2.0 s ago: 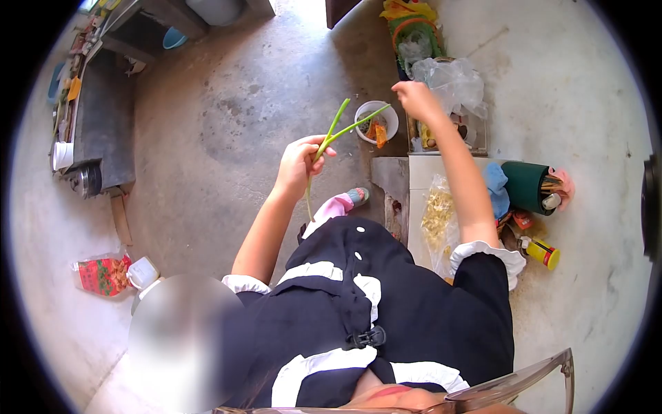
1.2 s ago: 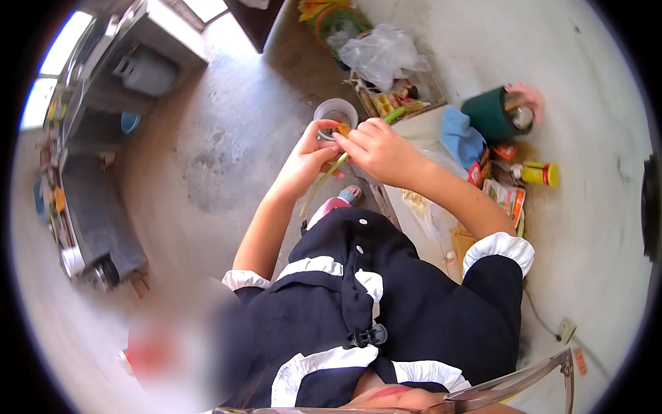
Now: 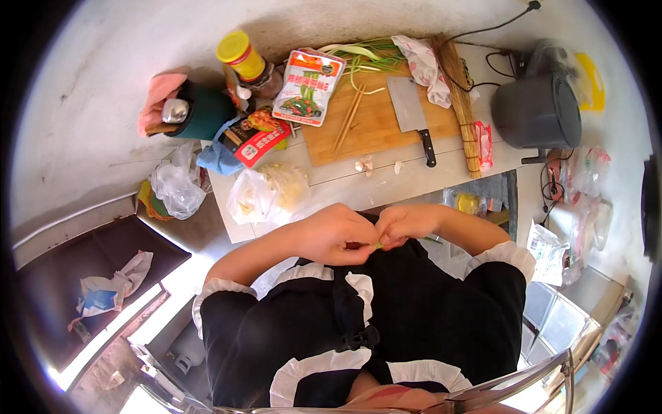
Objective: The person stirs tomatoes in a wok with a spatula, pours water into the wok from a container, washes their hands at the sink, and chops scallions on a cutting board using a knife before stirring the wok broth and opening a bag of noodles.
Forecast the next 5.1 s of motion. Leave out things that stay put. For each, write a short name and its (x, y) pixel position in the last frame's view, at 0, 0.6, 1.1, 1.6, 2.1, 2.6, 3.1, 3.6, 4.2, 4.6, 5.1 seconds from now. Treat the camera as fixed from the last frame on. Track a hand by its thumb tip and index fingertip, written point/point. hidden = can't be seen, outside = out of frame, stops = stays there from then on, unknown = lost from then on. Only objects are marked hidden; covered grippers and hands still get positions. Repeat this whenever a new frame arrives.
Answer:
green scallion stalk: (379, 246) (388, 159) (390, 121) (385, 124) (399, 114) (402, 112) (403, 113) (403, 110) (405, 110) (405, 111) hidden
cleaver with black handle: (411, 112) (411, 112) (411, 112) (407, 110) (426, 113) (416, 115) (407, 109) (411, 107) (406, 104) (410, 103) (403, 97)
left hand: (366, 252)/(360, 250) (367, 56)/(369, 54) (389, 79)/(392, 68) (376, 129)/(376, 124) (396, 117)/(392, 115) (397, 117)/(397, 116) (397, 121)/(398, 118) (400, 115)/(401, 113) stops
right hand: (384, 241)/(388, 254) (408, 146)/(407, 149) (407, 112)/(402, 110) (422, 137)/(430, 132) (441, 136)/(438, 129) (428, 141)/(435, 140) (418, 137)/(424, 134) (425, 135)/(430, 131) (421, 133)/(426, 129) (425, 128)/(430, 124) (417, 123)/(422, 120)

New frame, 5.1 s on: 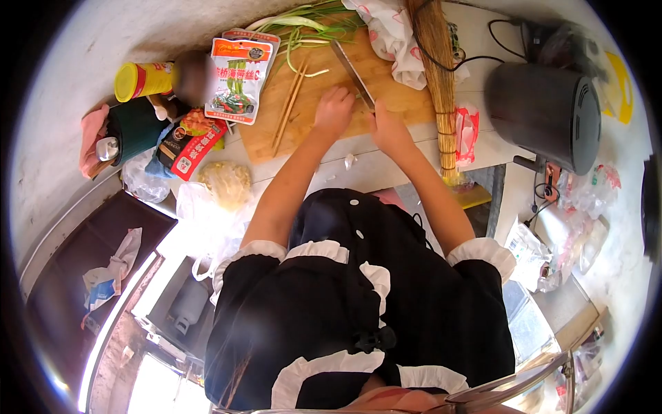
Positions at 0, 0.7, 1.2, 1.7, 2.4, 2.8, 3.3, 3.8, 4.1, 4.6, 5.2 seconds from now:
right hand: (368, 117)/(377, 112) (367, 121)/(375, 116) (371, 118)/(380, 112) (365, 112)/(374, 108) (368, 119)/(376, 114) (369, 111)/(378, 106) (370, 123)/(379, 120) (365, 113)/(374, 110) (368, 122)/(376, 118) (366, 115)/(374, 108) (359, 109)/(366, 103)

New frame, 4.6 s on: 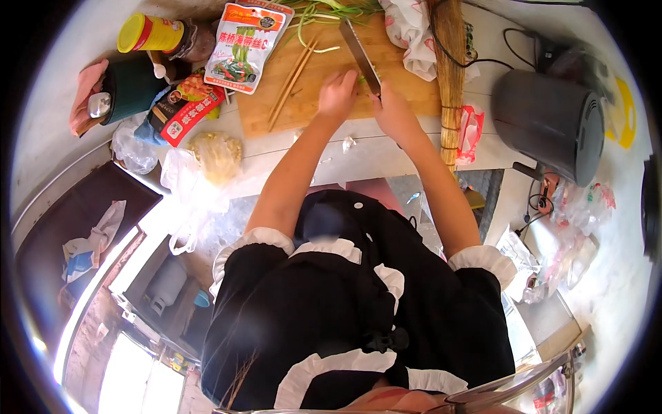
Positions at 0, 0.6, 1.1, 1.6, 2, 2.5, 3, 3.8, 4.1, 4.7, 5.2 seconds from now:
cleaver with black handle: (362, 60) (354, 54) (357, 62) (355, 62) (353, 54) (355, 60) (354, 63) (349, 55) (352, 62) (347, 58) (344, 56)
left hand: (355, 82)/(356, 77) (357, 82)/(358, 77) (354, 82)/(356, 72) (350, 87)/(354, 78) (350, 90)/(352, 87) (352, 87)/(354, 84) (351, 90)/(355, 84) (348, 94)/(352, 88) (345, 93)/(347, 89) (344, 95)/(348, 90) (342, 90)/(345, 87)
right hand: (372, 97)/(381, 91) (366, 89)/(374, 84) (369, 102)/(377, 93) (367, 100)/(376, 90) (367, 89)/(376, 81) (365, 98)/(373, 91) (367, 101)/(376, 95) (360, 93)/(370, 87) (363, 97)/(372, 91) (359, 95)/(367, 89) (359, 90)/(367, 84)

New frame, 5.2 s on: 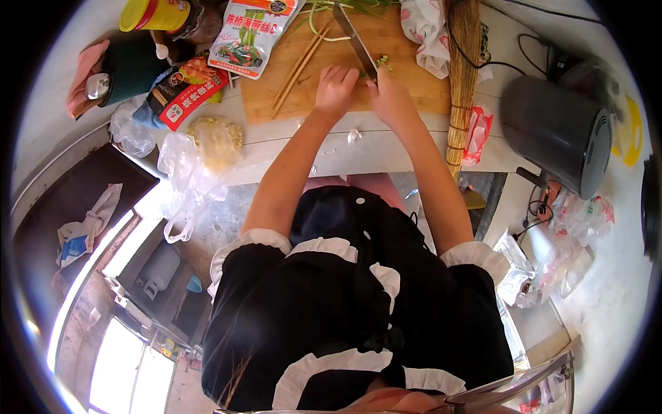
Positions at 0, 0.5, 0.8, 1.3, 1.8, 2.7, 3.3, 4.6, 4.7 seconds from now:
cleaver with black handle: (357, 46) (356, 40) (360, 50) (357, 43) (359, 47) (354, 48) (421, 81) (417, 100) (417, 100)
left hand: (352, 81)/(355, 78) (356, 76)/(355, 75) (357, 76)/(356, 75) (356, 81)/(361, 72) (353, 81)/(358, 75) (360, 80)/(359, 73) (282, 59)/(279, 54) (278, 65)/(274, 62) (275, 65)/(272, 62)
right hand: (370, 82)/(379, 77) (367, 79)/(377, 73) (371, 87)/(380, 84) (370, 81)/(381, 76) (372, 82)/(383, 78) (369, 84)/(379, 80) (422, 119)/(428, 119) (418, 133)/(422, 136) (419, 134)/(422, 136)

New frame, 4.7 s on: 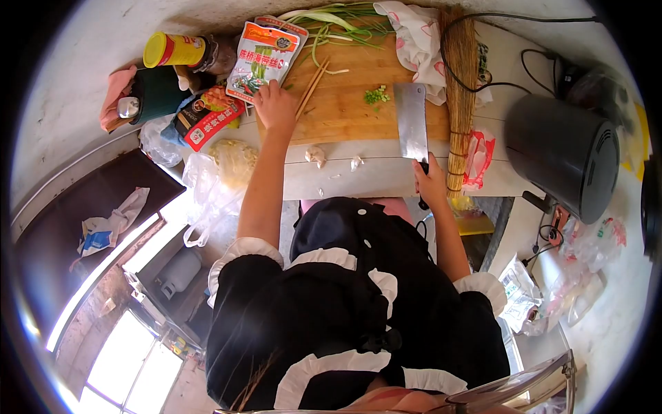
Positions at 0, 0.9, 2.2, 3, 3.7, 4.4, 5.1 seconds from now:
green scallion stalk: hidden (314, 107) (156, 255) hidden hidden hidden hidden
cleaver with black handle: (413, 128) hidden (402, 152) (440, 200) (420, 137) (400, 116) (398, 117)
left hand: (283, 97)/(280, 95) (308, 112)/(307, 112) (161, 257)/(159, 256) (198, 183)/(199, 182) (263, 237)/(266, 235) (361, 106)/(360, 88) (363, 97)/(369, 85)

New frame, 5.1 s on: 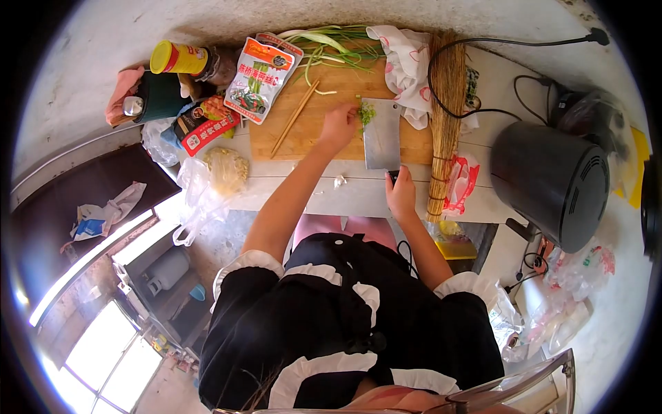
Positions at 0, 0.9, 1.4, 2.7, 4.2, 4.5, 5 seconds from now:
pair of wooden chopsticks: (294, 118) (294, 118) (294, 118) (294, 118) hidden hidden (118, 281)
left hand: (349, 118)/(356, 107) (346, 128)/(348, 120) (361, 133)/(364, 123) (363, 106)/(366, 104) (222, 271)/(229, 274) (190, 305)/(195, 304) (155, 307)/(156, 306)
right hand: (387, 174)/(400, 168) (384, 176)/(396, 175) (383, 177)/(396, 174) (384, 177)/(396, 175) (274, 126)/(278, 123) (121, 266)/(117, 255) (113, 286)/(115, 286)

